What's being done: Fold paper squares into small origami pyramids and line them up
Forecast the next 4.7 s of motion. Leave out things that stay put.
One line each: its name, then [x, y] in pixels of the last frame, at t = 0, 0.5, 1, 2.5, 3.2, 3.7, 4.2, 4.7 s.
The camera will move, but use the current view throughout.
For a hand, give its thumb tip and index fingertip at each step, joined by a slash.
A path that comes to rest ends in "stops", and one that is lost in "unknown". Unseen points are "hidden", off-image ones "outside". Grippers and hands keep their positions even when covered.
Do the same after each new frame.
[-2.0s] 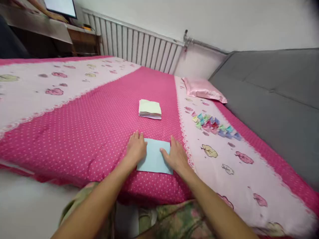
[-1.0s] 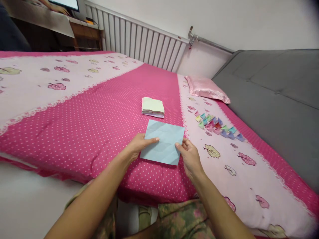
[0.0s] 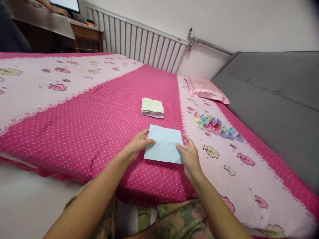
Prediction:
light blue paper square: [164, 144] [165, 143] [165, 139] [165, 140] [173, 130] [158, 134] stops
left hand: [160, 142]/[158, 129] [161, 143]/[160, 134] [159, 140]/[160, 135] [156, 136]/[155, 133] [159, 133]/[167, 142] [156, 131]/[161, 128] [157, 133]/[162, 132] [161, 140]/[164, 135]
right hand: [177, 142]/[185, 134] [174, 144]/[177, 136] [175, 143]/[175, 138] [177, 143]/[175, 139] [186, 139]/[185, 136] [171, 148]/[163, 143] [170, 148]/[165, 142] [170, 147]/[166, 141]

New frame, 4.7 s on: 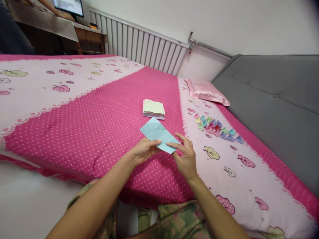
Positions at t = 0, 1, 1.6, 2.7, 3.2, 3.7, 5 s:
light blue paper square: [160, 135] [160, 133] [162, 134] [163, 135] [164, 131] [165, 131] [171, 143]
left hand: [163, 141]/[166, 136] [164, 140]/[170, 139] [166, 142]/[172, 141] [167, 145]/[169, 144] [164, 139]/[164, 139] [163, 135]/[166, 139] [162, 135]/[165, 134]
right hand: [172, 148]/[167, 142] [174, 144]/[173, 144] [176, 144]/[179, 145] [171, 146]/[172, 142] [173, 145]/[173, 141] [174, 144]/[175, 140] [174, 146]/[181, 133]

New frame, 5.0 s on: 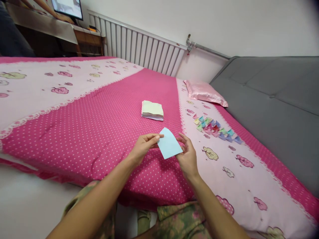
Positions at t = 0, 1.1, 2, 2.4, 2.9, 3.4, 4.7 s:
light blue paper square: [169, 144] [165, 139] [165, 139] [167, 140] [167, 141] [167, 141] [161, 138]
left hand: [160, 136]/[163, 136] [161, 139]/[165, 140] [165, 145]/[169, 145] [166, 147]/[170, 147] [168, 150]/[171, 150] [167, 150]/[170, 151] [163, 146]/[163, 148]
right hand: [172, 147]/[179, 134] [171, 153]/[165, 147] [170, 147]/[168, 145] [173, 145]/[173, 147] [172, 146]/[177, 151] [172, 145]/[176, 142] [176, 145]/[180, 139]

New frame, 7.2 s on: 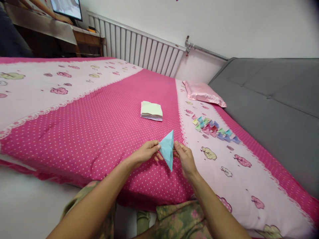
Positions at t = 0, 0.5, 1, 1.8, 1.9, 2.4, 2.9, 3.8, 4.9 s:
light blue paper square: [167, 149] [168, 150] [168, 150] [172, 150] [172, 150] [169, 157] [166, 154] [163, 154] [163, 153]
left hand: [166, 146]/[162, 151] [166, 147]/[163, 152] [166, 147]/[164, 152] [168, 147]/[164, 145] [168, 147]/[164, 145] [173, 155]/[174, 147] [166, 149]/[172, 144] [162, 152]/[166, 142] [165, 150]/[165, 154]
right hand: [176, 142]/[169, 148] [175, 142]/[168, 147] [168, 148]/[166, 144] [166, 151]/[168, 149] [167, 150]/[168, 150] [170, 152]/[168, 145] [167, 150]/[169, 143] [169, 152]/[164, 149] [169, 147]/[167, 145]

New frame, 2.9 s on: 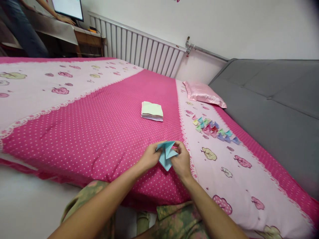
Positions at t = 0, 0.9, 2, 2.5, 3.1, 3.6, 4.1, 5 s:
light blue paper square: [167, 154] [163, 154] [164, 153] [169, 154] [168, 153] [166, 146] [161, 152] [167, 147]
left hand: [167, 149]/[173, 144] [163, 153]/[167, 143] [166, 151]/[166, 154] [170, 153]/[167, 159] [167, 146]/[167, 155] [164, 140]/[168, 145] [166, 148]/[164, 152] [166, 146]/[164, 148]
right hand: [168, 150]/[170, 143] [170, 153]/[165, 149] [170, 147]/[168, 145] [176, 144]/[173, 145] [174, 144]/[171, 144] [175, 143]/[172, 145] [170, 147]/[168, 149] [171, 147]/[171, 145]

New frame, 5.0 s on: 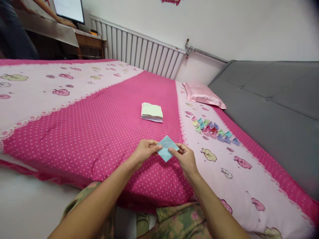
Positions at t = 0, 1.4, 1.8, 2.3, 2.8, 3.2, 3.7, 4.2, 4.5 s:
light blue paper square: [167, 148] [158, 149] [157, 149] [157, 149] [159, 153] [160, 154] [163, 154] stops
left hand: [165, 147]/[164, 149] [160, 142]/[160, 145] [159, 143]/[160, 145] [159, 143]/[159, 145] [162, 146]/[163, 150] [163, 149]/[164, 152] [163, 147]/[167, 152] [166, 152]/[168, 152] [165, 150]/[166, 152]
right hand: [170, 148]/[171, 146] [171, 147]/[165, 140] [163, 158]/[161, 146] [163, 159]/[160, 146] [163, 157]/[160, 151] [163, 157]/[160, 152] [165, 152]/[165, 152] [165, 150]/[172, 146] [167, 150]/[173, 144]

